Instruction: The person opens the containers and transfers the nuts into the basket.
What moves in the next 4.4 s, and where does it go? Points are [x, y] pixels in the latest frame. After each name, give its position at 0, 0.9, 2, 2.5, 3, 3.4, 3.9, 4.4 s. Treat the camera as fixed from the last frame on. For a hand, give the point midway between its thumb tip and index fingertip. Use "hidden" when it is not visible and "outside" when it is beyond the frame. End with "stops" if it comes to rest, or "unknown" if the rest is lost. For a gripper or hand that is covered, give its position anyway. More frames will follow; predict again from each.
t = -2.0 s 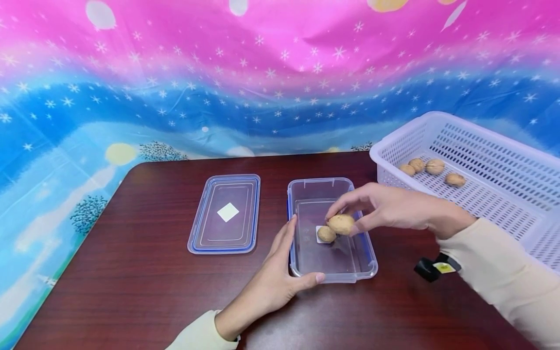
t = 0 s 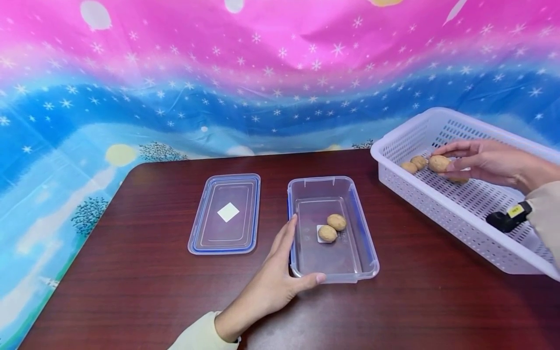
tan walnut: [440, 163] [433, 178] stops
right hand: [448, 163] [438, 177] [441, 171] [446, 150] [424, 152] [398, 170] [359, 203] [340, 220]

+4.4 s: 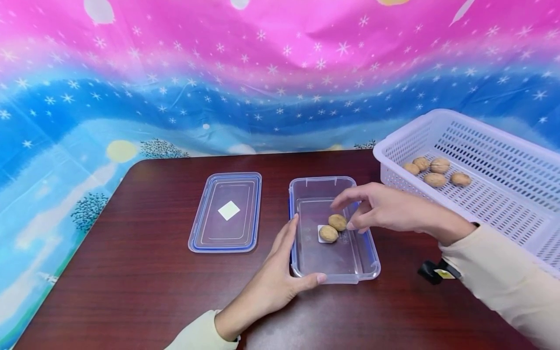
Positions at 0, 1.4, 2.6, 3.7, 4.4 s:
tan walnut: [328, 233] [321, 232] [313, 231] [331, 208] [389, 166]
right hand: [342, 220] [323, 235] [316, 233] [332, 210] [392, 165]

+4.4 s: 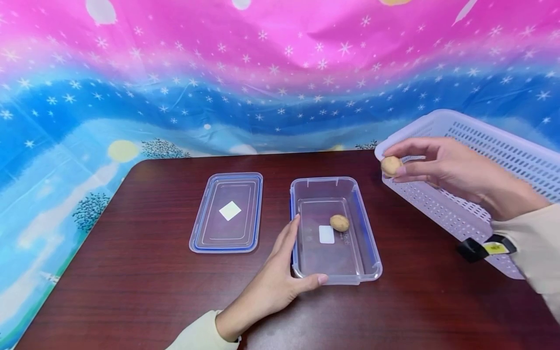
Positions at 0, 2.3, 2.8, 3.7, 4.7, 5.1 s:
tan walnut: [391, 166] [460, 192] stops
right hand: [393, 165] [462, 190] [460, 190] [464, 172] [437, 161] [412, 175]

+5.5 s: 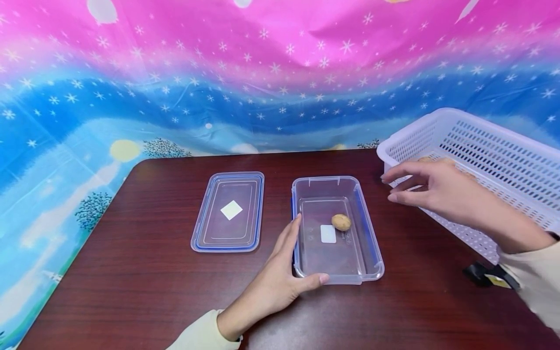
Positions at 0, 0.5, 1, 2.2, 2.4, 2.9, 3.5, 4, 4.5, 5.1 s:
tan walnut: [341, 223] [341, 223] [341, 223] [331, 229] [326, 230] [321, 235] [319, 229] [320, 225] [340, 208] [391, 177]
right hand: [389, 190] [356, 209] [334, 217] [324, 231] [323, 232] [324, 238] [318, 230] [321, 228] [339, 211] [391, 176]

